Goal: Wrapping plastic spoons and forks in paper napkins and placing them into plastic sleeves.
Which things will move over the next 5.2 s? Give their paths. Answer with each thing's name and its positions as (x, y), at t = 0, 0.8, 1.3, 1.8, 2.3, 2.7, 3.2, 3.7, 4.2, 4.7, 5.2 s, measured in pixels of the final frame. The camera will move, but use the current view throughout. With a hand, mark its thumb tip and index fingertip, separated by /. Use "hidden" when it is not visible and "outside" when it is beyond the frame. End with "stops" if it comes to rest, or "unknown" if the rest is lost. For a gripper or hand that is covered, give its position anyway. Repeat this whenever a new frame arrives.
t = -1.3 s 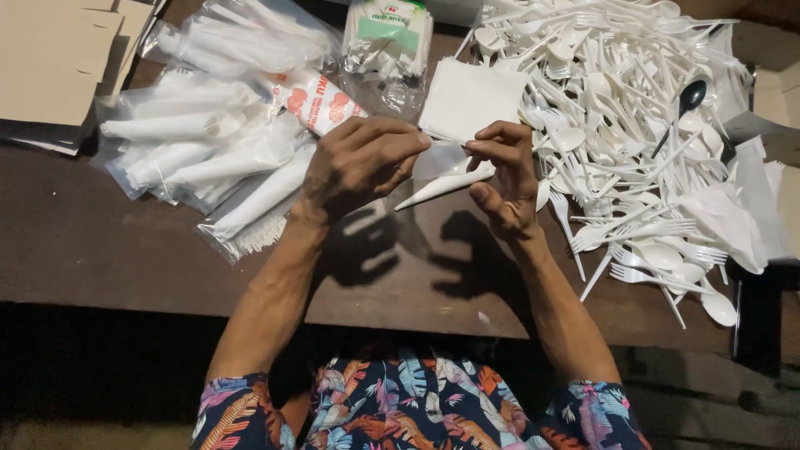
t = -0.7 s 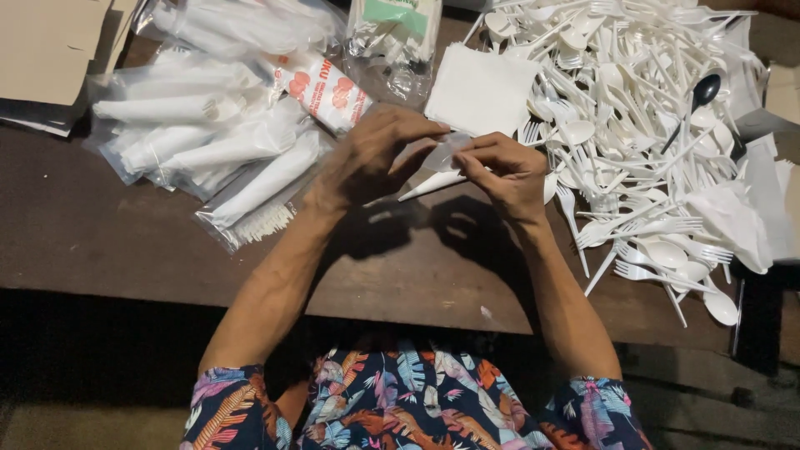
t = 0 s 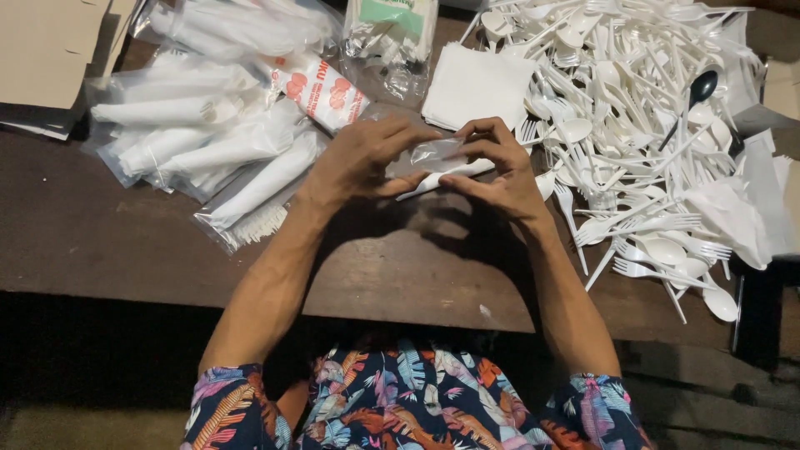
napkin-wrapped cutlery roll: (458, 174) (458, 174) (458, 174) (459, 169) (455, 173) (456, 175) (469, 163) (465, 127) (454, 131) (449, 131) (478, 110)
clear plastic sleeve: (429, 156) (420, 173) (423, 165) (403, 154) (398, 151) (397, 152) (394, 153) (409, 184) (411, 181) (411, 171) (395, 166)
left hand: (426, 171)/(438, 138) (424, 192)/(433, 158) (419, 184)/(433, 142) (401, 171)/(405, 137) (402, 163)/(401, 133) (400, 161)/(402, 135) (398, 155)/(403, 122) (441, 162)/(440, 148) (443, 149)/(438, 136) (437, 132)/(434, 117) (433, 146)/(433, 135)
right hand: (444, 179)/(455, 155) (442, 187)/(442, 165) (448, 176)/(449, 150) (484, 159)/(477, 147) (453, 183)/(450, 169) (454, 184)/(450, 172) (472, 170)/(464, 156) (470, 133)/(468, 115) (451, 140)/(455, 118) (447, 144)/(449, 121) (500, 125)/(501, 110)

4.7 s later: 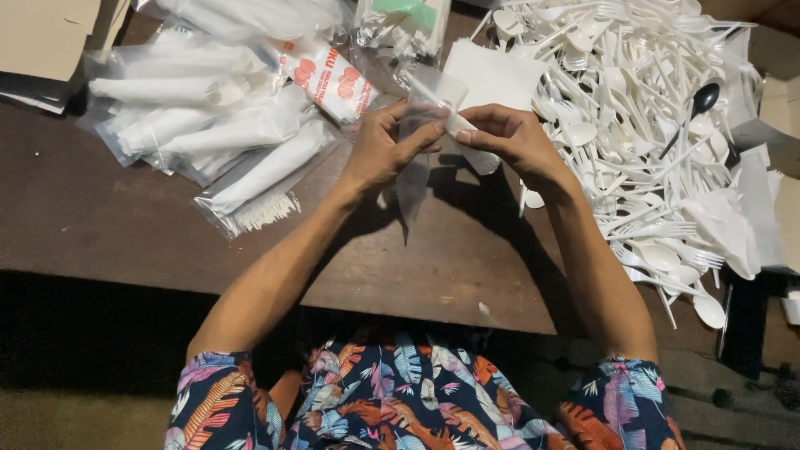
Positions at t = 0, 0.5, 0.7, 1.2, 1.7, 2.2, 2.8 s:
napkin-wrapped cutlery roll: (458, 125) (487, 106) (525, 119) (526, 149) (482, 134) (478, 109) (448, 126)
clear plastic sleeve: (419, 162) (405, 156) (399, 154) (396, 166) (397, 175) (401, 167) (412, 161)
left hand: (449, 124)/(445, 109) (445, 138)/(445, 126) (427, 162)/(440, 129) (427, 177)/(436, 153) (438, 166)/(449, 154) (439, 150)/(436, 138) (441, 145)/(438, 130)
right hand: (455, 137)/(458, 115) (508, 122)/(509, 107) (553, 135)/(550, 115) (566, 162)/(549, 135) (503, 146)/(501, 97) (514, 85)/(526, 64) (471, 117)/(480, 86)

